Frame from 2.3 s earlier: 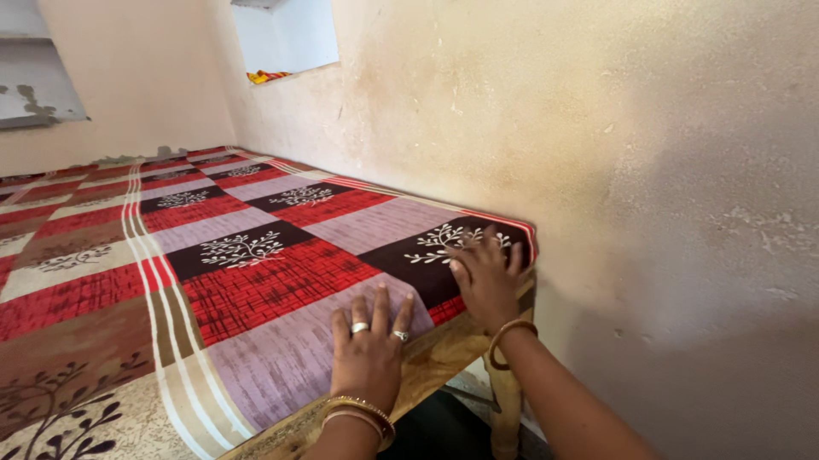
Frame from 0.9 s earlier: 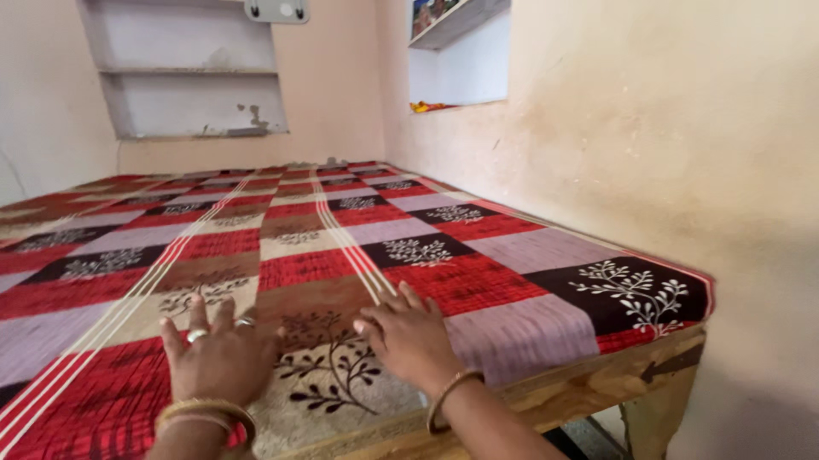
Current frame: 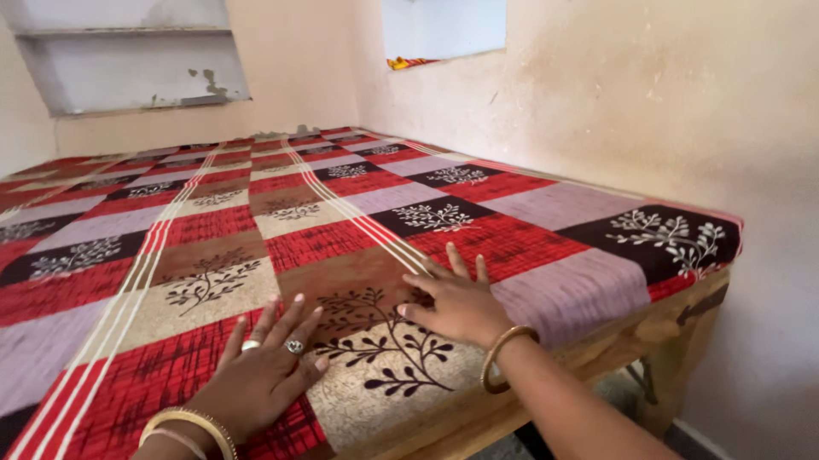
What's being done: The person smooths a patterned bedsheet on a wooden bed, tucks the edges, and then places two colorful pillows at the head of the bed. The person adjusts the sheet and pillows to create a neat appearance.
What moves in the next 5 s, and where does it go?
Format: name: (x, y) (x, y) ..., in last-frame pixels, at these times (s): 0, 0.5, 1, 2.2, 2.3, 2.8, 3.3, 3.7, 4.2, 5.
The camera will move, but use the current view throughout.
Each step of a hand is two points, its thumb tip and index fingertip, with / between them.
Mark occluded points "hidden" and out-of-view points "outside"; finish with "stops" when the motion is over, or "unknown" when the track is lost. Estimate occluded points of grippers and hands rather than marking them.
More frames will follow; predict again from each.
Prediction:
left hand: (319, 364)/(317, 309) (279, 362)/(260, 289) outside/(91, 403) outside outside/(304, 452) (338, 411)/(303, 360) (384, 404)/(360, 355) (417, 404)/(395, 361) (420, 401)/(403, 361) (431, 399)/(419, 361)
right hand: (400, 312)/(407, 277) (417, 320)/(408, 268) (289, 439)/(278, 370) outside/(356, 457) outside/(362, 435) (372, 392)/(361, 346) (394, 369)/(391, 333) (423, 376)/(418, 340) (419, 398)/(412, 360) (431, 405)/(425, 365)

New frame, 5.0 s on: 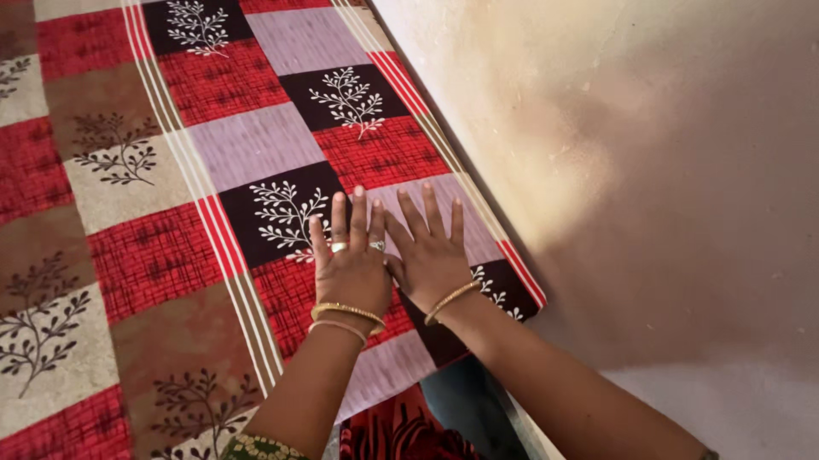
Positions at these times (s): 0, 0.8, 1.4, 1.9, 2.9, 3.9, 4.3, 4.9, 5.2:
left hand: (388, 253)/(376, 200) (385, 253)/(372, 200) (378, 261)/(359, 204) (351, 269)/(321, 214) (203, 331)/(134, 290) (119, 314)/(37, 254) (139, 295)/outside (219, 247)/(120, 186) (261, 217)/(180, 151)
right hand: (386, 261)/(385, 208) (384, 257)/(381, 206) (378, 263)/(370, 210) (346, 274)/(335, 218) (210, 318)/(141, 280) (156, 283)/(45, 248) (208, 233)/(148, 172) (284, 185)/(234, 121) (303, 181)/(269, 116)

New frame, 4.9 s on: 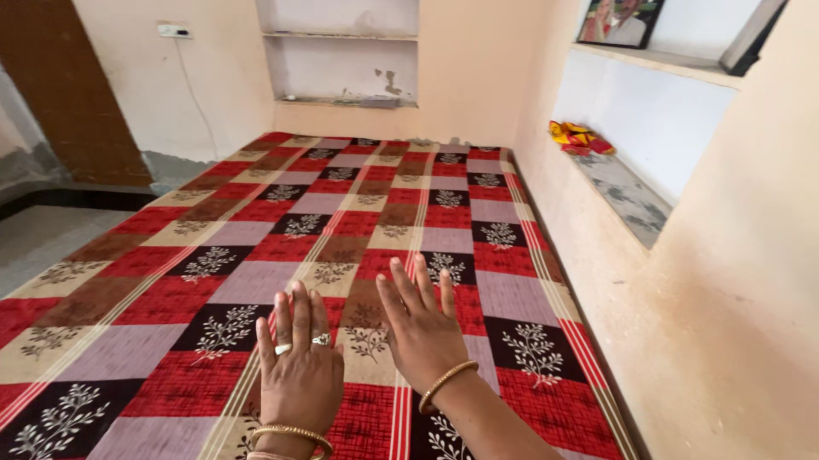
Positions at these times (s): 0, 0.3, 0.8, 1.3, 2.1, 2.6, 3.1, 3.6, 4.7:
left hand: (335, 349)/(310, 289) (369, 341)/(347, 282) (401, 350)/(386, 289) (407, 354)/(399, 290) (447, 376)/(439, 309) (480, 378)/(481, 308) (517, 379)/(518, 321) (550, 383)/(560, 318) (635, 409)/(664, 360)
right hand: (393, 324)/(382, 274) (406, 325)/(402, 277) (432, 332)/(434, 285) (441, 334)/(447, 287) (484, 354)/(507, 313) (510, 367)/(530, 319) (532, 379)/(553, 335) (562, 384)/(576, 336) (639, 412)/(673, 370)

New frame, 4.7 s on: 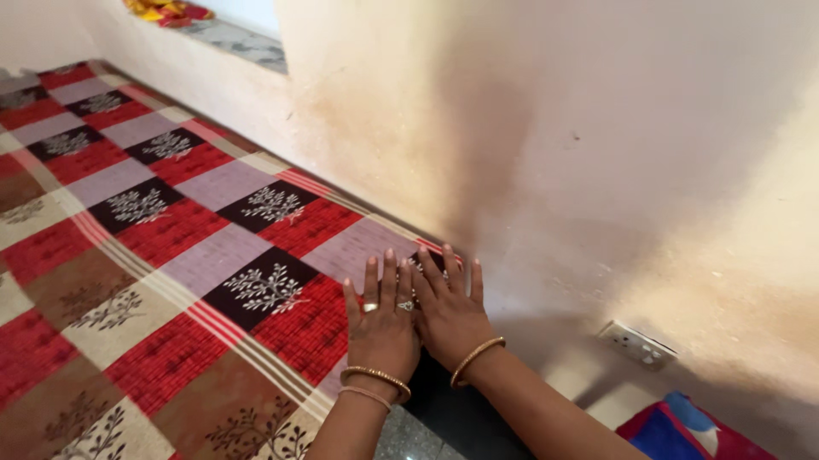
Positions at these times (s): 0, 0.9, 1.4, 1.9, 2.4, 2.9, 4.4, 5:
left hand: (411, 314)/(403, 262) (571, 350)/(594, 291) (690, 450)/(766, 411) outside outside outside outside outside
right hand: (414, 313)/(411, 264) (574, 353)/(601, 299) outside/(771, 432) outside outside outside outside unknown

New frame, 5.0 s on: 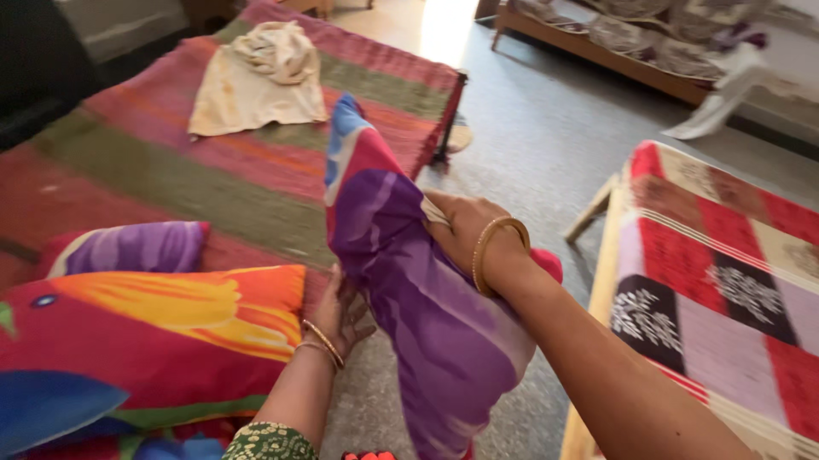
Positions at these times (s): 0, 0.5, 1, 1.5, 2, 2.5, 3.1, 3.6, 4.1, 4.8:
purple flower print pillow: (429, 300) (534, 269) (677, 327) outside outside outside outside outside outside outside
left hand: (332, 269)/(352, 275) (404, 237)/(435, 247) (566, 240)/(569, 240) (724, 402)/(709, 385) outside outside outside outside outside outside
right hand: (427, 219)/(420, 194) (601, 197)/(598, 169) outside outside unknown

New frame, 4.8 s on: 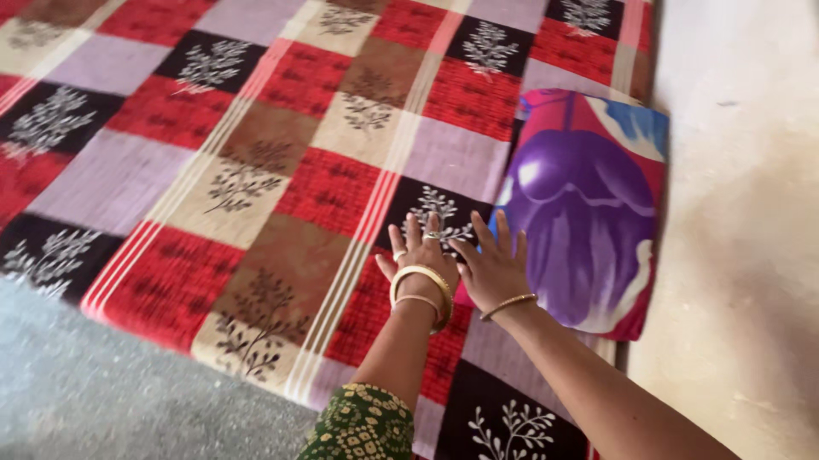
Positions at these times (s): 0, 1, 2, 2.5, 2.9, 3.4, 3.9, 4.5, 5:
red pillow with orange and blue bird print: hidden outside outside outside outside outside outside (192, 455) (177, 258)
left hand: (452, 257)/(431, 213) (215, 344)/(154, 320) outside outside outside outside outside outside (233, 376)/(284, 331)
right hand: (459, 266)/(454, 240) (228, 336)/(177, 327) outside outside outside outside (253, 437)/(272, 425) (185, 419)/(195, 422) (152, 212)/(158, 222)

